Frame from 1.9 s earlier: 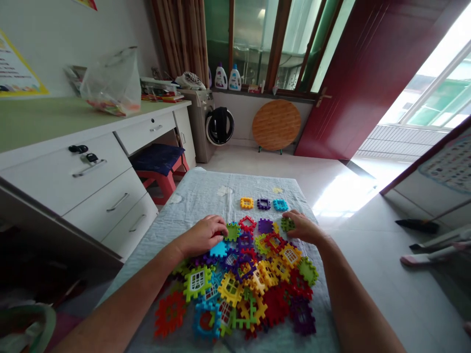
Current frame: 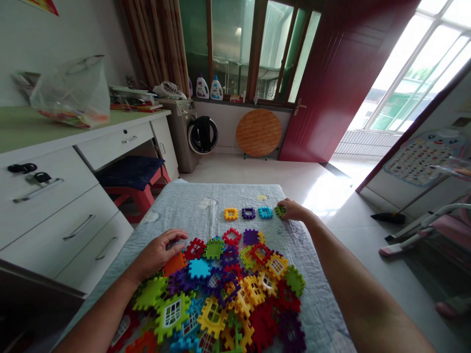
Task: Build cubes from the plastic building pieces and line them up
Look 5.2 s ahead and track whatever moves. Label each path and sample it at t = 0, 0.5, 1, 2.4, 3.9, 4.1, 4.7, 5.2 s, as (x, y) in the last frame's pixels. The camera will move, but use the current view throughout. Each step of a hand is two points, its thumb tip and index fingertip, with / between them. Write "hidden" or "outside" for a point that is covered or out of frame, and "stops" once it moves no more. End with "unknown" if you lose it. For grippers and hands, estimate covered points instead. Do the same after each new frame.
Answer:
left hand: (187, 244)/(189, 239) (187, 244)/(189, 240) (186, 245)/(188, 240) (186, 245)/(189, 241) (183, 242)/(185, 238) (183, 245)/(186, 239) (176, 244)/(183, 235) (182, 244)/(185, 239)
right hand: (284, 218)/(277, 207) (272, 219)/(265, 202) (268, 219)/(263, 206) (268, 220)/(262, 208) (263, 246)/(264, 242) (263, 250)/(260, 244) (264, 268)/(250, 249) (262, 268)/(251, 250)

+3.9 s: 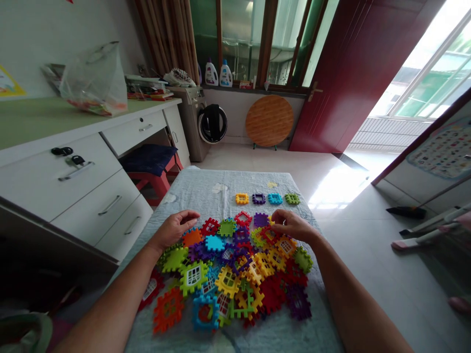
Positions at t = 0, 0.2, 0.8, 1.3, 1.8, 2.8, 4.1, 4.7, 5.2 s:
red open-frame building piece: (270, 235) (270, 235) (268, 235) (269, 236) (267, 239) (242, 220) (224, 199) stops
right hand: (273, 227)/(274, 224) (272, 231)/(270, 226) (273, 246)/(260, 229) (271, 247)/(261, 231) (270, 250)/(258, 235) (246, 226)/(238, 221) (224, 208)/(225, 199) stops

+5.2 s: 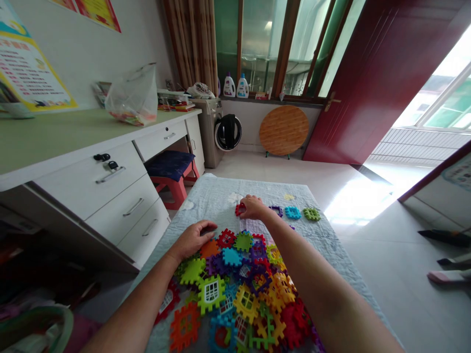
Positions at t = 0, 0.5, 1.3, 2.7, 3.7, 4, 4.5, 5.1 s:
solid purple square building piece: (288, 232) (288, 232) (288, 232) (286, 233) (293, 227) (301, 235) stops
right hand: (240, 218)/(242, 208) (239, 217)/(241, 209) (278, 204)/(277, 194) (289, 242)/(289, 237) (295, 229)/(292, 228) (303, 226)/(301, 227) (302, 236)/(296, 225) (276, 246)/(267, 236)

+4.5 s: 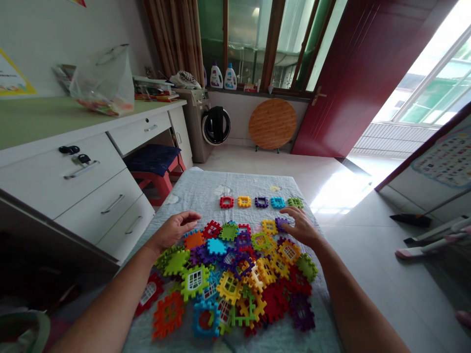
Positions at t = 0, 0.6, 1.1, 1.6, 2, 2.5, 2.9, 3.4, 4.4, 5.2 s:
solid purple square building piece: (282, 225) (282, 225) (282, 225) (283, 225) (283, 225) (284, 226) (282, 222) (260, 199) stops
purple building piece with white window: hidden (244, 236) (248, 234) (268, 227) (282, 217) (283, 223) (282, 220) (260, 198) stops
left hand: (199, 222)/(201, 219) (200, 223)/(201, 219) (200, 224)/(202, 220) (200, 224)/(202, 220) (200, 224)/(202, 220) (200, 223)/(202, 220) (200, 224)/(202, 220) (199, 223)/(201, 219) (200, 224)/(201, 220) (188, 231)/(184, 234)
right hand: (285, 224)/(280, 214) (259, 234)/(251, 225) (260, 232)/(252, 227) (267, 235)/(263, 221) (278, 223)/(275, 208) (284, 231)/(276, 216) (282, 226)/(276, 212) (260, 205)/(257, 194) (270, 201)/(269, 187) (285, 224)/(282, 218)

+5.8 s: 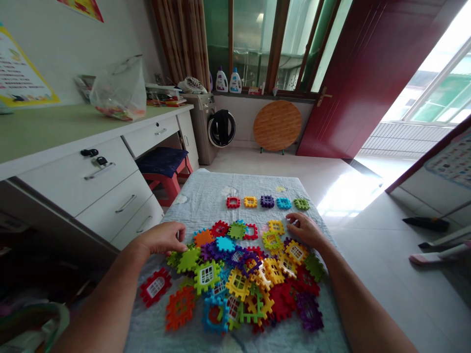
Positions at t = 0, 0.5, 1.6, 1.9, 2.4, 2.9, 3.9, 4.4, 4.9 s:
solid green square building piece: (238, 230) (238, 230) (238, 230) (240, 232) (249, 224) (263, 231) (269, 224) (264, 231) (263, 234)
left hand: (185, 247)/(181, 243) (196, 237)/(188, 239) (233, 254)/(231, 238) (229, 255)/(233, 240) (230, 252)/(232, 237) (211, 222)/(210, 222) (211, 228)/(211, 227) (206, 234)/(210, 229) (180, 254)/(194, 234)
right hand: (289, 226)/(286, 219) (289, 225)/(286, 219) (248, 243)/(243, 241) (246, 242)/(238, 233) (256, 228)/(254, 229) (267, 222)/(262, 224) (268, 231)/(268, 214) (264, 239)/(260, 225) (266, 242)/(260, 224)

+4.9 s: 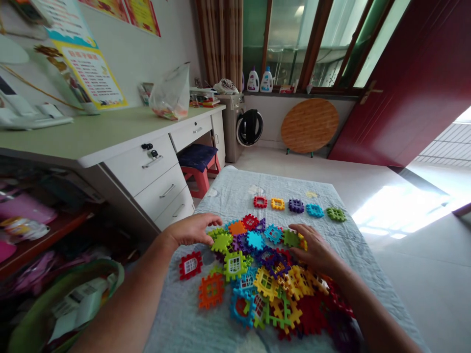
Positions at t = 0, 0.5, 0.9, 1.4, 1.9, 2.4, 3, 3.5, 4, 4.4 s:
solid green square building piece: (291, 238) (280, 238) stops
solid lime green building piece: (222, 241) (223, 239) (245, 223) (261, 226) stops
left hand: (213, 242)/(225, 227) (218, 249)/(228, 235) (244, 232)/(253, 216) (256, 229)/(261, 223) (260, 227)/(268, 220) (261, 235)/(263, 222) (252, 225)/(266, 211) (228, 224)/(231, 216) (231, 229)/(232, 229) (223, 233)/(222, 232)
right hand: (294, 247)/(288, 228) (299, 234)/(297, 220) (307, 231)/(305, 226) (308, 231)/(305, 226) (317, 229)/(313, 225) (326, 233)/(320, 229) (324, 232)/(319, 229) (291, 244)/(280, 226) (292, 245)/(283, 234) (291, 245)/(282, 236)

